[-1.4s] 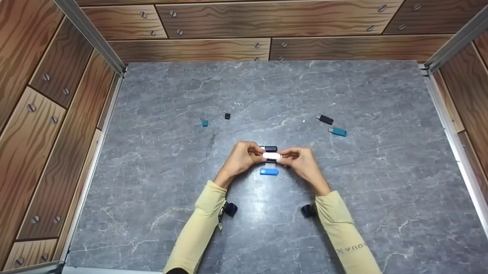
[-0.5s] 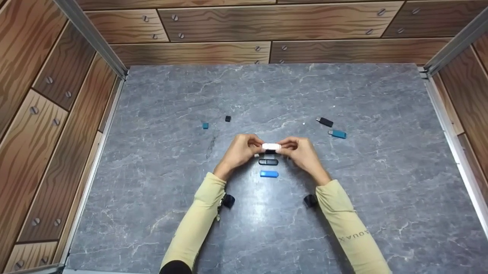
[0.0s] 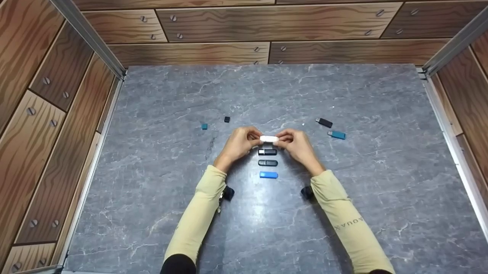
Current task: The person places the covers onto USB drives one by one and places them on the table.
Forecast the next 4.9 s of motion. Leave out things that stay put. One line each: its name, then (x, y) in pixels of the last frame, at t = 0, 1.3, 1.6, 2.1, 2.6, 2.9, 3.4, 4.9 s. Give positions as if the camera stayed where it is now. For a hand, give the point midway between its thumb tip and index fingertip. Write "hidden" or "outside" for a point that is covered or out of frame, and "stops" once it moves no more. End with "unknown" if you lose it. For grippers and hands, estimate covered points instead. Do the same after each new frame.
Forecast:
left hand: (269, 143) (265, 146) (266, 146) (263, 145) (248, 142) (237, 138) (221, 134) (212, 130)
right hand: (281, 144) (278, 147) (278, 147) (279, 147) (278, 145) (278, 144) (279, 141) (297, 136)

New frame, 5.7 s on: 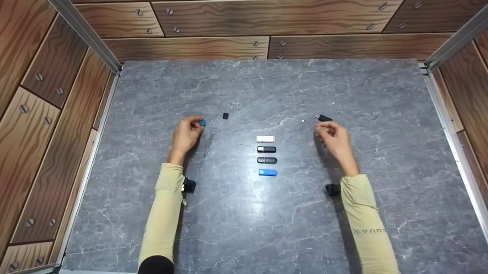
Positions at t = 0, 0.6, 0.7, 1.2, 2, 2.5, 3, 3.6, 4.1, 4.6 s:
teal USB cap: (203, 123) (203, 124) (203, 124) (204, 124) (204, 124) (205, 124) (206, 125) (206, 126) (207, 127) (215, 128)
teal USB drive: (337, 131) (337, 131) (337, 131) (337, 132) (337, 132) (336, 132) (336, 132) (334, 132) (325, 131) (315, 132)
left hand: (211, 127) (212, 128) (212, 128) (213, 129) (214, 129) (213, 129) (214, 129) (215, 131) (216, 131) (223, 131)
right hand: (322, 131) (333, 132) (334, 133) (339, 135) (345, 137) (344, 138) (344, 138) (342, 139) (335, 137) (325, 137)

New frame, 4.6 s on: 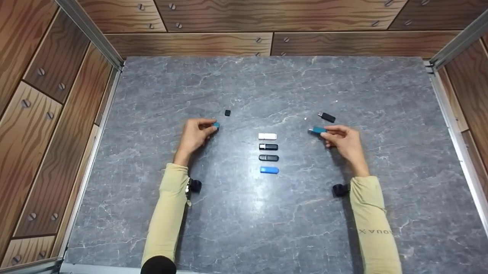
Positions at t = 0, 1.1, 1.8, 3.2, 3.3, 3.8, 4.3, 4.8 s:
teal USB cap: (217, 125) (243, 129) (250, 126) (259, 126) (260, 127) stops
teal USB drive: (317, 130) (292, 130) (286, 127) (272, 127) stops
left hand: (225, 128) (251, 133) (257, 130) (265, 131) stops
right hand: (327, 135) (304, 134) (298, 132) (284, 130) stops

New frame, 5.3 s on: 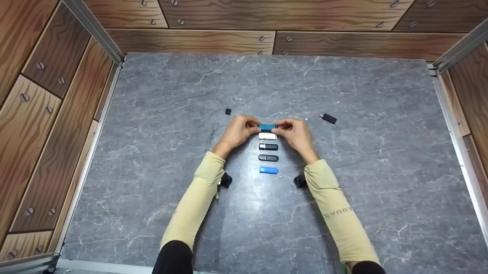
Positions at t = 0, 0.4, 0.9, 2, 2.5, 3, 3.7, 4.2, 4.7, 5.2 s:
left hand: (268, 132) (267, 131) (267, 131) (252, 123) (240, 120) (235, 118) stops

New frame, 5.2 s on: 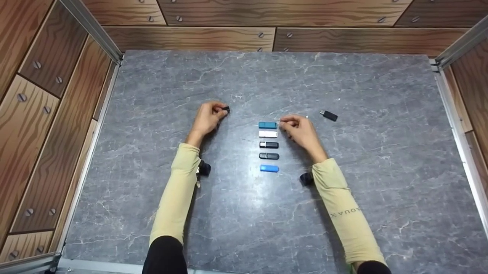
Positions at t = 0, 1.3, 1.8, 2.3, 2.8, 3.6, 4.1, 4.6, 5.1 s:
black rectangular USB drive: (329, 116) (329, 116) (329, 116) (329, 115) (329, 115) (327, 116) (330, 114) (323, 117) (310, 118)
right hand: (286, 126) (312, 124) (325, 122) (334, 121) (337, 122) (337, 124) (339, 122) (333, 125) (321, 125)

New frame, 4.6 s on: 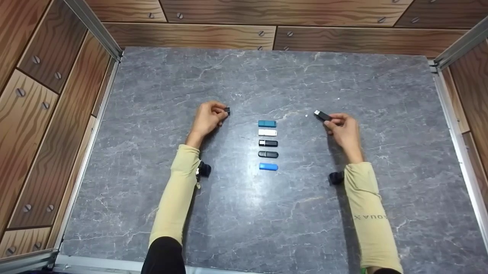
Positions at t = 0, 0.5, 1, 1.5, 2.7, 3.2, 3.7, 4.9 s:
black USB cap: (227, 111) (230, 111) (238, 114) (247, 117) (258, 124) (263, 126) stops
black rectangular USB drive: (323, 116) (310, 117) (300, 120) (294, 122) (277, 126) (275, 127) stops
left hand: (235, 116) (237, 116) (245, 118) (253, 123) (264, 130) (267, 132) stops
right hand: (332, 124) (321, 124) (312, 126) (306, 127) (290, 132) (286, 133) stops

